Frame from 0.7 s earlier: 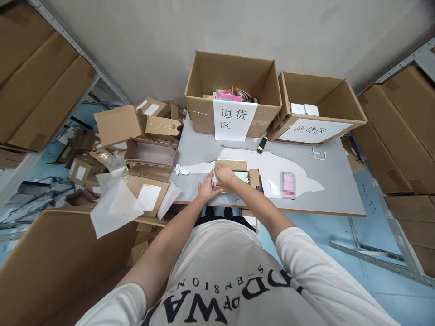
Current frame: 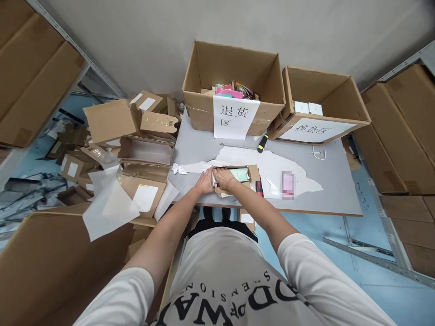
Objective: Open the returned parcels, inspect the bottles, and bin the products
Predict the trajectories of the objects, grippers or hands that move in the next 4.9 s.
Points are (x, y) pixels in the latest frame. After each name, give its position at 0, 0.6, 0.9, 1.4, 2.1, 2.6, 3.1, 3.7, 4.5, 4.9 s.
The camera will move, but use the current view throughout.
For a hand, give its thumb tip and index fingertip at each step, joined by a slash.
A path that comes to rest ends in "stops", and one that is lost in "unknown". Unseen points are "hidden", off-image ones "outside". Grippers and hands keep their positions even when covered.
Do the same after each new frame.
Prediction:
green product carton: (234, 176) (234, 176) (235, 176) (234, 175) (236, 177) (235, 179) (233, 179) (237, 180) (238, 182) (222, 181)
left hand: (216, 188)/(214, 166) (219, 187)/(217, 170) (220, 188)/(218, 170) (221, 191)/(214, 169) (220, 192)/(218, 175) (219, 192)/(219, 176) (218, 195)/(219, 179) (222, 196)/(221, 177) (224, 195)/(223, 177) (218, 194)/(219, 176)
right hand: (218, 184)/(214, 170) (219, 186)/(216, 174) (221, 186)/(218, 175) (220, 186)/(216, 175) (221, 189)/(219, 177) (219, 189)/(209, 176) (219, 190)/(206, 178) (223, 192)/(216, 181) (227, 191)/(220, 182) (225, 189)/(218, 178)

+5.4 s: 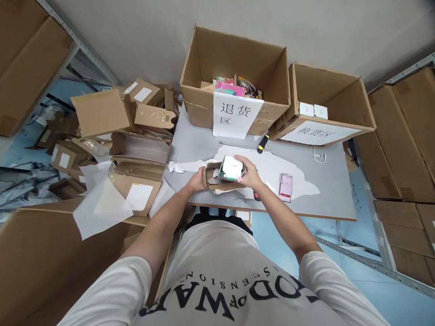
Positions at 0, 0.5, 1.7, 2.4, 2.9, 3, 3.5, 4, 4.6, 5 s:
small brown cardboard shipping box: (224, 177) (222, 161) (219, 158) stops
green product carton: (230, 170) (269, 156) (231, 190) (231, 190) (231, 189) (231, 188) (228, 188) (228, 188) (229, 188) (232, 189)
pink bottle with silver lid: hidden hidden hidden (232, 189) (232, 188) (231, 187) (230, 188) (230, 188) (234, 189) (240, 192)
left hand: (211, 187)/(206, 166) (208, 173)/(200, 153) (232, 201)/(231, 179) (227, 175)/(231, 173) (230, 198)/(232, 177) (230, 198)/(231, 177) (229, 197)/(230, 175) (228, 196)/(230, 175) (233, 197)/(231, 176) (235, 198)/(231, 175)
right hand: (234, 182)/(233, 157) (269, 171)/(291, 146) (229, 198)/(232, 178) (237, 203)/(236, 190) (236, 199)/(238, 186) (235, 196)/(237, 186) (230, 193)/(237, 179) (230, 192)/(235, 179) (234, 194)/(239, 180) (243, 195)/(247, 181)

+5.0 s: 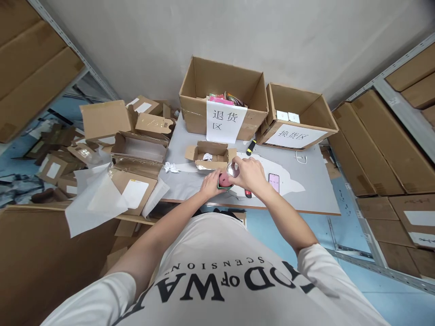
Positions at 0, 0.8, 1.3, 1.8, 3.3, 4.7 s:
pink bottle with silver lid: (229, 175) (237, 171) (234, 175) (235, 176) (237, 177) (238, 182)
left hand: (227, 190)/(222, 170) (225, 181)/(234, 167) (228, 182)/(233, 180) (229, 182)/(234, 182) (231, 191)/(232, 186) (234, 193)/(231, 186)
right hand: (231, 177)/(234, 166) (249, 150)/(242, 144) (264, 157)/(250, 154) (244, 171)/(240, 164) (249, 170)/(247, 160) (249, 167)/(241, 165)

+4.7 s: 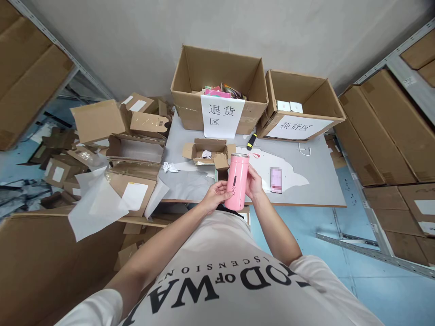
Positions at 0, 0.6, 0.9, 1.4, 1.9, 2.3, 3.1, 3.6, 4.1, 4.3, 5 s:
pink bottle with silver lid: (237, 182) (235, 178) (234, 177) (248, 155) (232, 169) (226, 173) (221, 177) (221, 179) (221, 179) (222, 179) (225, 180)
left hand: (233, 194)/(230, 186) (233, 194)/(228, 182) (233, 195)/(228, 180) (212, 180)/(212, 173) (223, 190)/(216, 163) (225, 188)/(220, 164) (222, 186)/(219, 168) (224, 189)/(221, 170) (224, 189)/(221, 170) (224, 190)/(222, 171) (228, 191)/(221, 165)
right hand: (248, 166)/(240, 164) (258, 162)/(265, 145) (236, 165)/(238, 154) (257, 156)/(267, 135) (240, 173)/(247, 155) (229, 180)/(230, 162) (222, 184)/(221, 173) (229, 182)/(226, 181) (229, 182)/(226, 185) (229, 182)/(227, 184) (233, 183)/(231, 182)

